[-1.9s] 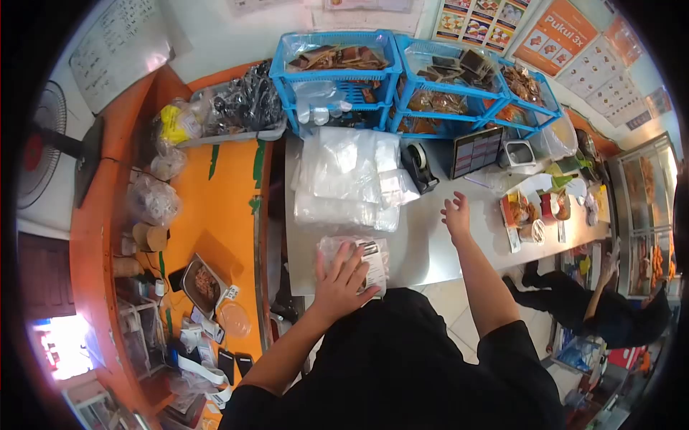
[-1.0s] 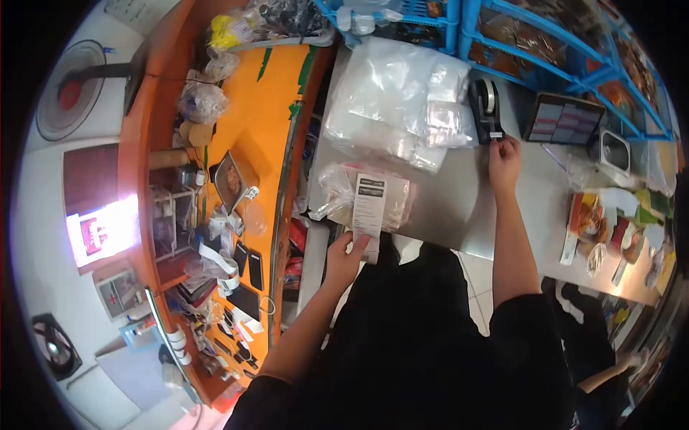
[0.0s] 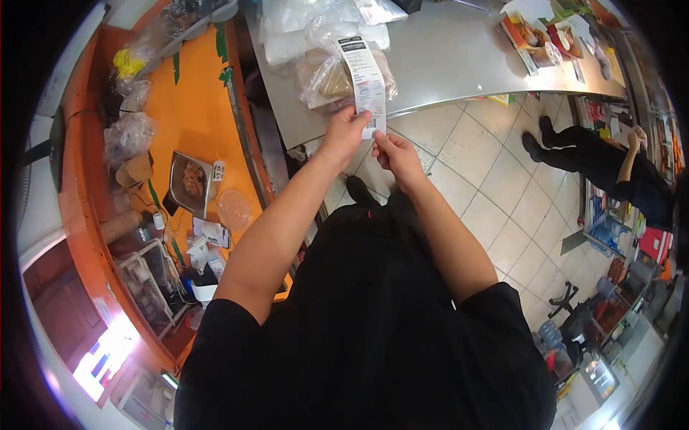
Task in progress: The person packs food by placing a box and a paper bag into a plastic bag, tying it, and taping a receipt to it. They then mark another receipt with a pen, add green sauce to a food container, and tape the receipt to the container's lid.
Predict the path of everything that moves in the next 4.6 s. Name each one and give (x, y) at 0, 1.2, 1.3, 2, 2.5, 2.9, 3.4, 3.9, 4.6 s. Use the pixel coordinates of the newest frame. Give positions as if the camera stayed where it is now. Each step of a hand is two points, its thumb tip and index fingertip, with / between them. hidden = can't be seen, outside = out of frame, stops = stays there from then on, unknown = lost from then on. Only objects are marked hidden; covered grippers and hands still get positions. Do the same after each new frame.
plastic bag with red food box: (347, 73) (361, 63) (360, 62) (356, 69) (349, 73) (283, 64) (166, 101) (162, 106) (162, 106)
long printed receipt: (365, 84) (352, 66) (351, 66) (344, 74) (342, 83) (274, 74) (163, 97) (163, 89) (163, 89)
white and yellow chicken box: (527, 34) (527, 34) (527, 34) (527, 34) (527, 34) (527, 34) (527, 34) (527, 34) (486, 41)
receipt with QR code: (529, 62) (529, 62) (529, 62) (529, 62) (529, 62) (529, 62) (529, 62) (529, 62) (482, 71)
sealed plastic drink cup: (549, 55) (549, 55) (549, 55) (549, 55) (549, 55) (549, 55) (549, 55) (552, 53) (567, 56)
left hand: (368, 109)/(373, 108) (346, 89)/(350, 26) (344, 89)/(349, 27) (337, 88)/(340, 35) (334, 99)/(334, 46) (263, 96)/(252, 38) (160, 110)/(133, 99) (508, 54)/(509, 50) (464, 36)/(455, 38)
right hand: (378, 131)/(373, 145) (439, 54)/(439, 57) (452, 16)/(458, 11) outside (454, 5)/outside (466, 16)/(465, 12) (456, 75)/(458, 78) (545, 52)/(559, 43) (557, 55)/(569, 52)

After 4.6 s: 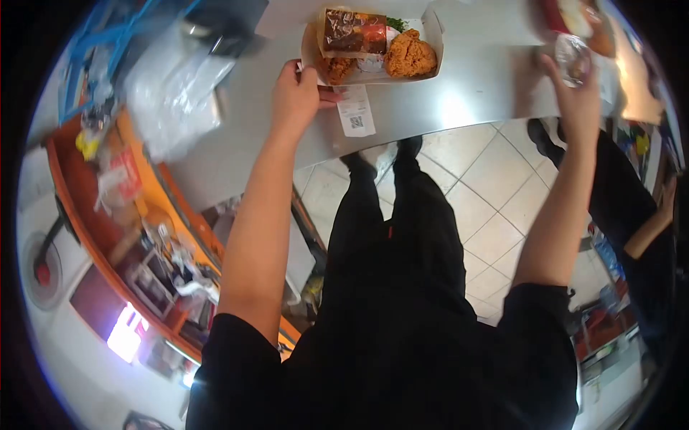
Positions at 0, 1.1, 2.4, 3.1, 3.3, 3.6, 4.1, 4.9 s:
white and yellow chicken box: (371, 45) (259, 88) stops
receipt with QR code: (355, 111) (275, 138) (268, 135) (270, 136) (268, 138) (268, 136) (264, 136) (264, 147)
sealed plastic drink cup: (570, 59) outside stops
purple pen: hidden (289, 119) (296, 132) (309, 134) (310, 134) (308, 137) (306, 141) (397, 53)
left hand: (311, 63)/(312, 60) (269, 173)/(263, 155) (272, 173)/(265, 158) (272, 172)/(266, 157) (270, 172)/(264, 158) (272, 172)/(265, 160) (271, 172)/(265, 161) (269, 174)/(263, 156)
right hand: (543, 54)/(581, 48) (255, 127)/(252, 123) (258, 140)/(259, 135) (265, 141)/(267, 139) (267, 141)/(269, 137) (263, 144)/(263, 141) (263, 144)/(262, 143) (373, 106)/(368, 81)

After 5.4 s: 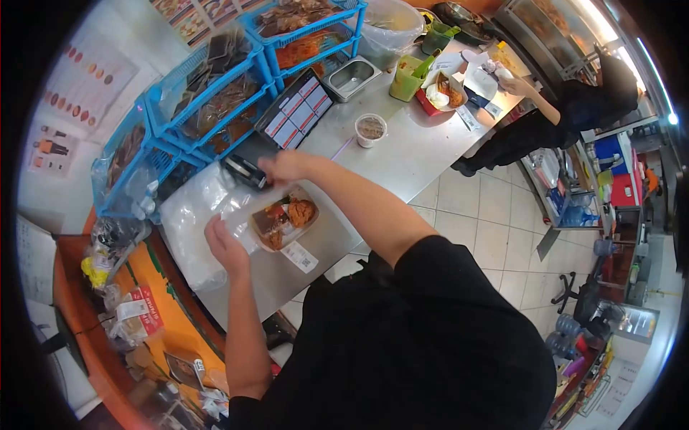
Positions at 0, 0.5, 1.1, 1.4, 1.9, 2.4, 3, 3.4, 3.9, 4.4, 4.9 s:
white and yellow chicken box: (284, 218) (289, 223) (292, 227) (293, 227) (299, 223) (302, 231) (302, 232) (305, 232) (308, 230) (306, 229) (303, 226)
left hand: (212, 226)/(218, 217) (276, 237)/(260, 233) (283, 230)/(266, 226) (280, 230)/(262, 226) (282, 225)/(270, 225) (295, 242)/(277, 224) (306, 257)/(294, 229) (306, 258)/(293, 229) (305, 252)/(298, 229) stops
right hand: (259, 170)/(262, 166) (305, 221)/(305, 198) (303, 211)/(312, 182) (310, 211)/(317, 193) (307, 205)/(322, 194) (313, 226)/(304, 198) (320, 244)/(294, 225) (328, 253)/(323, 235) (305, 246)/(301, 245) (321, 245)/(326, 249) (319, 240)/(296, 222)

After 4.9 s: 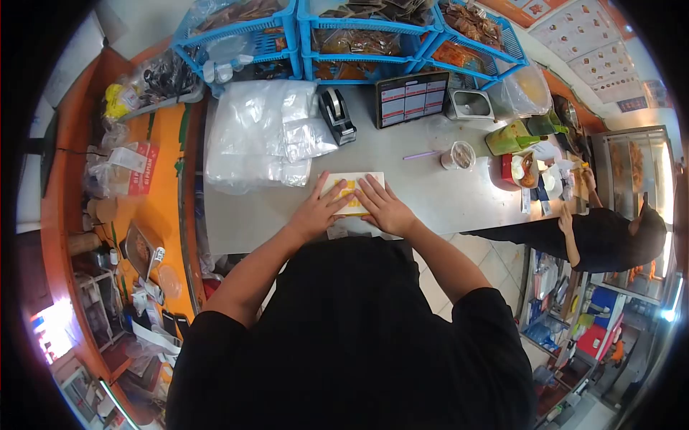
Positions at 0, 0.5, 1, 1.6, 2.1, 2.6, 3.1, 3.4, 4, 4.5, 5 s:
white and yellow chicken box: (353, 193) (353, 194) (350, 196) (323, 197) (326, 196) (342, 191) (342, 191) (341, 191) (340, 191) (341, 190) (331, 182)
left hand: (341, 214)/(354, 193) (340, 220)/(351, 194) (346, 219)/(352, 194) (328, 220)/(330, 194) (334, 218)/(336, 191) (344, 212)/(348, 185) (345, 213)/(349, 189) (346, 212)/(349, 188) (344, 213)/(349, 188) (347, 217)/(349, 186) (332, 211)/(325, 169)
right hand: (363, 215)/(356, 187) (371, 216)/(358, 192) (365, 217)/(351, 196) (337, 116)/(339, 127) (349, 136)/(351, 142) (361, 144)/(362, 149) (354, 208)/(351, 221) (353, 210)/(350, 222) (357, 215)/(367, 206) (365, 202)/(380, 188) (342, 228)/(350, 213)

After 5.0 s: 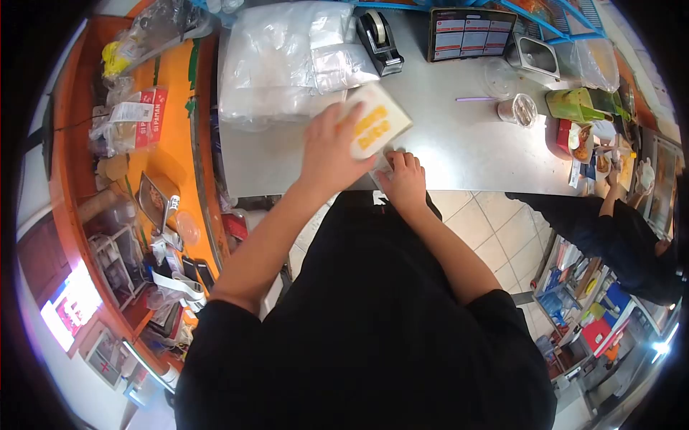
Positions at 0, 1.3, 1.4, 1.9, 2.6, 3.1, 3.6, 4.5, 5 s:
white and yellow chicken box: (371, 121) (324, 158) (328, 158) (385, 158) (397, 153) (399, 152) (402, 154) (394, 153) (402, 156)
receipt with QR code: (382, 172) (288, 171) (303, 169) (374, 160) (389, 151) (382, 158) (402, 155) (407, 153) (408, 156)
left hand: (371, 156)/(365, 105) (330, 171)/(306, 151) (340, 174)/(319, 152) (391, 180)/(382, 150) (401, 175)/(391, 143) (404, 173)/(393, 139) stops
right hand: (379, 171)/(390, 155) (403, 58)/(416, 46) (394, 47)/(403, 47) (387, 58)/(387, 63) (392, 68)/(392, 75) (394, 65)/(397, 73) (379, 75)/(391, 78) (390, 72)/(388, 76) (390, 71)/(386, 88)

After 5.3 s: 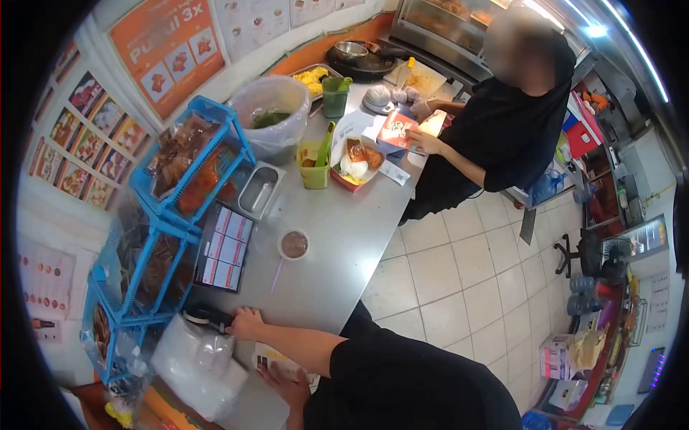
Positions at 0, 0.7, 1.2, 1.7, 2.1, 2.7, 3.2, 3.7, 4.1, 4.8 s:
white and yellow chicken box: (282, 364) (284, 363) (285, 358) (292, 344) (291, 341) (280, 358) (277, 359) (279, 357) (278, 357) (272, 356)
receipt with QR code: (280, 369) (280, 367) (283, 368) (289, 353) (286, 355) (280, 357) (279, 359) (280, 361) (282, 357) (275, 356)
left hand: (300, 366)/(270, 359) (300, 366)/(271, 359) (297, 365)/(270, 359) (301, 355)/(276, 345) (300, 354)/(274, 344) (299, 361)/(261, 354) (301, 362)/(258, 357) (301, 363)/(260, 355) stops
right hand: (225, 319)/(232, 311) (234, 333)/(238, 327) (322, 302)/(336, 310) (355, 263)/(375, 272) (333, 294)/(350, 300) (280, 370)/(298, 364) (282, 364)/(294, 360) (286, 365)/(287, 364) (297, 357)/(292, 353) (279, 382)/(283, 386)

